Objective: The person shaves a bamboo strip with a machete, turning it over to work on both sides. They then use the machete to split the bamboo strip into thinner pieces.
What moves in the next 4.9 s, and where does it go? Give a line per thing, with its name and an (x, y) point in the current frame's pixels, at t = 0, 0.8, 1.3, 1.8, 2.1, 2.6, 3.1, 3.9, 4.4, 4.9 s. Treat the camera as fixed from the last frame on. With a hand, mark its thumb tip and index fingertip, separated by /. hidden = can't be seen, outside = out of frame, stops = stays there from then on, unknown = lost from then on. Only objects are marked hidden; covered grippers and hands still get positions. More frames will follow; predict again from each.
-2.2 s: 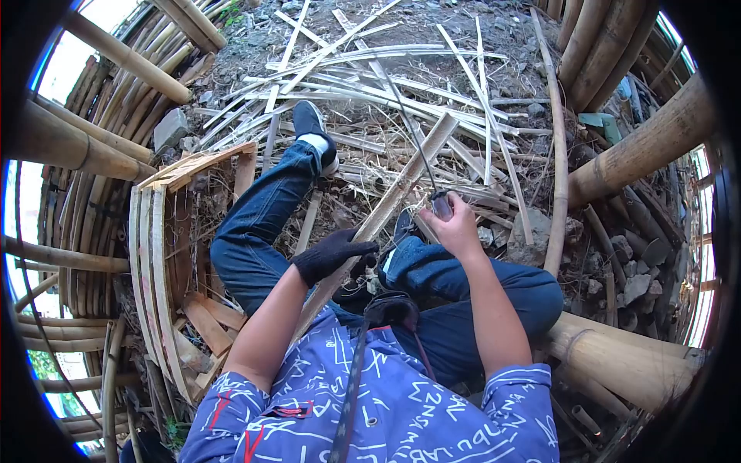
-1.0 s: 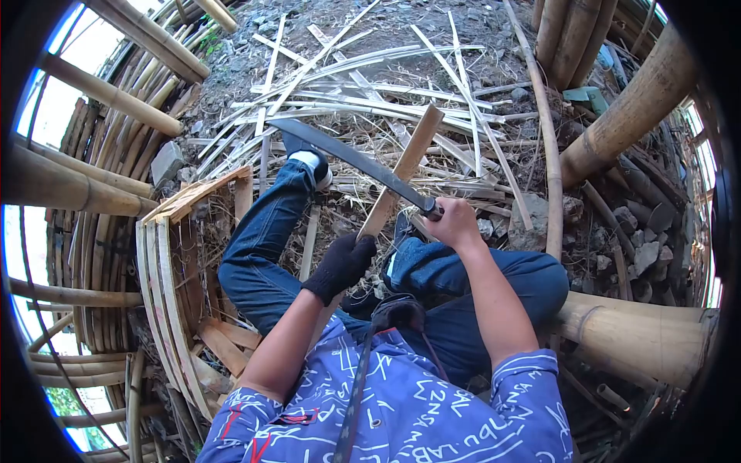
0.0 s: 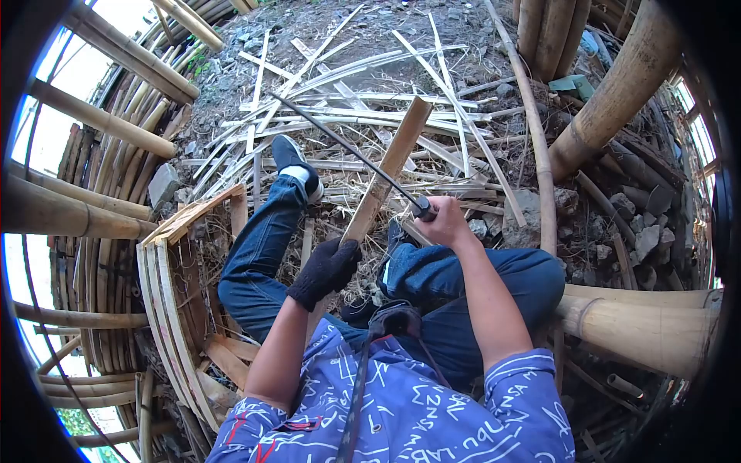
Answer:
machete with dark handle: (357, 154) (398, 114) (382, 138) (395, 131) (435, 98) (387, 153) (380, 161) (409, 135) (371, 168) (439, 99)
long split bamboo strip: (367, 211) (366, 212) (363, 225) (362, 231) (368, 234) (372, 230) (371, 232) (368, 240) (372, 230) (383, 229)
left hand: (355, 237)/(356, 254) (354, 255)/(350, 269) (356, 267)/(354, 280) (358, 266)/(356, 278) (355, 272)/(355, 268) (353, 271)/(349, 265) (359, 272)/(352, 268) (356, 272)/(351, 269) (355, 266)/(348, 263) (363, 267)/(361, 264)
right hand: (418, 215)/(424, 214) (439, 194)/(452, 195) (431, 217)/(437, 216) (427, 225)/(435, 222) (457, 189)/(467, 192) (460, 206)/(467, 200) (444, 212)/(453, 210) (440, 210)/(448, 207) (434, 221)/(440, 214) (473, 169)/(480, 167)

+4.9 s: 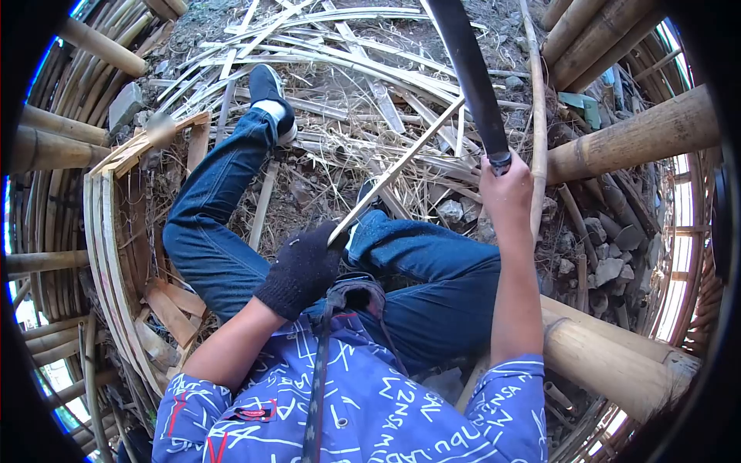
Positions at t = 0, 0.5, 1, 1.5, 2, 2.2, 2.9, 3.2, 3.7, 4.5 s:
machete with dark handle: (472, 72) (448, 87) (402, 113) (388, 114) (394, 90) (401, 83) (406, 115) (437, 97) (402, 124) (351, 140)
long split bamboo strip: (370, 197) (370, 206) (358, 213) (357, 209) (342, 201) (343, 201) (349, 215) (352, 217) (342, 227) (338, 228)
left hand: (340, 238)/(336, 233) (346, 246)/(341, 240) (327, 255)/(326, 249) (339, 254)/(329, 273) (330, 256)/(313, 262) (327, 257)/(313, 260) (336, 268)/(316, 257) (331, 267)/(320, 251) (323, 276)/(309, 264) (333, 254)/(327, 267)
right hand: (486, 157)/(493, 157) (469, 171)/(475, 165) (463, 185)/(467, 177) (440, 190)/(453, 190) (440, 179)/(455, 174) (438, 175)/(452, 172) (445, 194)/(452, 180) (460, 183)/(465, 166) (436, 201)/(442, 189) (417, 204)/(426, 197)

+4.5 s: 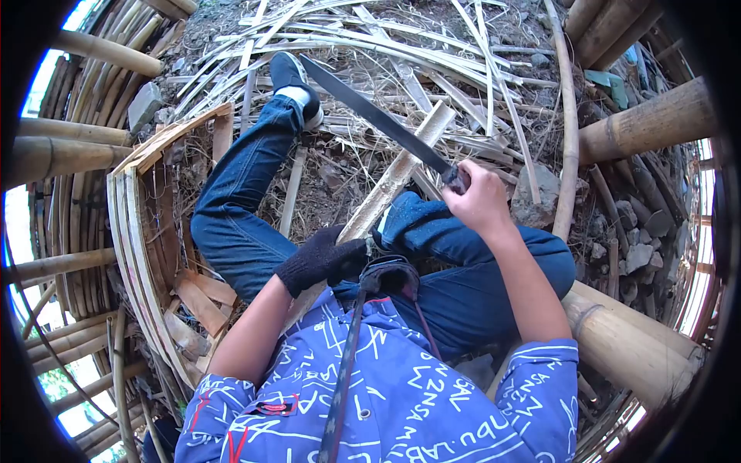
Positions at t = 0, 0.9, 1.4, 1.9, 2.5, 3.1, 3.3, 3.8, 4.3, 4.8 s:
machete with dark handle: (380, 120) (343, 110) (395, 102) (445, 97) (458, 108) (551, 72) (589, 74) (613, 65) (565, 56) (437, 114)
long split bamboo strip: (370, 211) (361, 182) (347, 186) (324, 162) (337, 186) (374, 110) (285, 117) (320, 95) (338, 95) (405, 112)
left hand: (366, 238)/(360, 251) (368, 202)/(361, 211) (339, 214)/(332, 228) (334, 174)/(329, 196) (328, 208)/(326, 235) (365, 137)/(336, 147) (391, 83)/(367, 82) (398, 118)/(402, 109) (334, 57)/(340, 55) (415, 73)/(428, 67)
right hand: (451, 185)/(460, 177) (448, 141)/(454, 134) (495, 122)/(501, 122) (467, 160)/(478, 161) (465, 163)/(473, 165) (534, 133)/(537, 139) (558, 132)/(561, 141) (586, 158)/(590, 150) (554, 168)/(559, 156) (417, 183)/(426, 166)

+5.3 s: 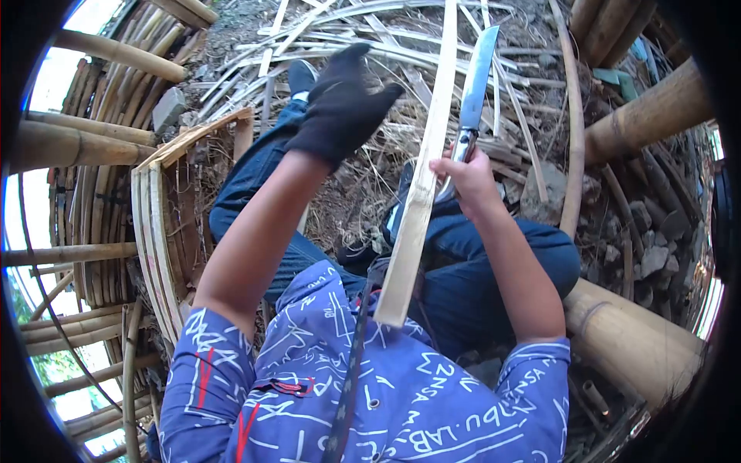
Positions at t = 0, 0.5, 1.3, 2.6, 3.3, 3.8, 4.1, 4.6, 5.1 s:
machete with dark handle: (474, 95) (461, 105) (330, 138) (331, 169) (343, 145) (328, 155) (333, 154) (410, 125) (388, 55)
long split bamboo strip: (433, 145) (427, 142) (379, 125) (370, 125) (371, 124) (355, 117) (374, 120) (374, 111) (395, 107)
left hand: (393, 78)/(363, 42) (416, 256)/(431, 250) (370, 230)/(363, 242) (365, 251)/(353, 255) (349, 260)/(338, 253) (344, 260)/(333, 246) (347, 271)/(337, 254) (336, 273)/(328, 252) (337, 287)/(319, 270)
right hand: (432, 158)/(447, 149) (427, 164)/(437, 155) (410, 198)/(408, 177) (428, 197)/(432, 190) (443, 169)/(450, 168) (431, 183)/(440, 180) (439, 183)/(447, 178) (435, 161)/(450, 180) (452, 143)/(468, 145)

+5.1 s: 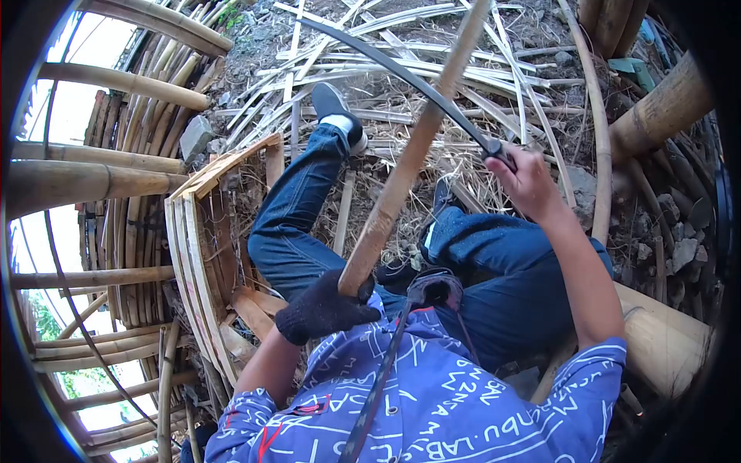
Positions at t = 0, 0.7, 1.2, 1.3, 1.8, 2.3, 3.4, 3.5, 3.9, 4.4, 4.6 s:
machete with dark handle: (411, 79) (361, 172) (347, 189) (353, 182) (362, 160) (374, 135) (364, 160) (417, 103) (403, 112) (378, 145) (408, 109)
long split bamboo strip: (424, 132) (411, 131) (403, 130) (402, 142) (393, 137) (397, 155) (410, 147) (405, 151) (414, 154) (417, 150) (415, 156)
left hand: (379, 313)/(361, 297) (382, 296)/(375, 273) (382, 292)/(373, 272) (383, 294)/(374, 274) (376, 288)/(367, 262) (378, 295)/(376, 271) (369, 318)/(365, 291) (365, 320)/(362, 294) (372, 321)/(363, 298) (369, 319)/(361, 296) (356, 331)/(354, 306)
right hand: (483, 164)/(499, 163) (458, 202)/(480, 186) (445, 227)/(473, 211) (452, 207)/(479, 194) (450, 202)/(474, 189) (455, 189)/(480, 185) (453, 195)/(475, 191) (474, 157)/(492, 170) (461, 179)/(483, 184) (454, 202)/(474, 200) (466, 174)/(483, 173)

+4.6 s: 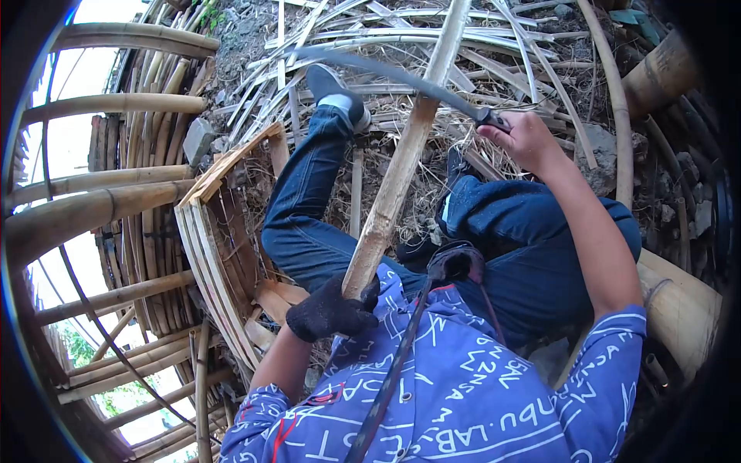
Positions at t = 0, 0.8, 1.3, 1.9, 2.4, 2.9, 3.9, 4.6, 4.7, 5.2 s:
machete with dark handle: (403, 78) (366, 136) (371, 150) (393, 198) (399, 174) (390, 176) (391, 162) (401, 124) (388, 155) (402, 116)
long split bamboo strip: (418, 127) (440, 113) (433, 108) (438, 144) (444, 139) (442, 136) (448, 140) (420, 149) (425, 145) (411, 150)
left hand: (374, 321)/(370, 295) (383, 317)/(370, 302) (368, 308)/(351, 301) (357, 303)/(338, 291) (408, 219)/(414, 224) (412, 227)/(408, 231) (395, 252)/(394, 249) (378, 258)/(377, 260) (377, 268)/(374, 266) (367, 281)/(366, 273)
right hand: (476, 141)/(495, 139) (465, 170)/(491, 160) (454, 182)/(485, 179) (448, 214)/(479, 205) (453, 195)/(485, 194) (461, 186)/(491, 182) (465, 178)/(496, 168) (465, 159)/(498, 157) (467, 171)/(499, 166) (468, 149)/(502, 145)

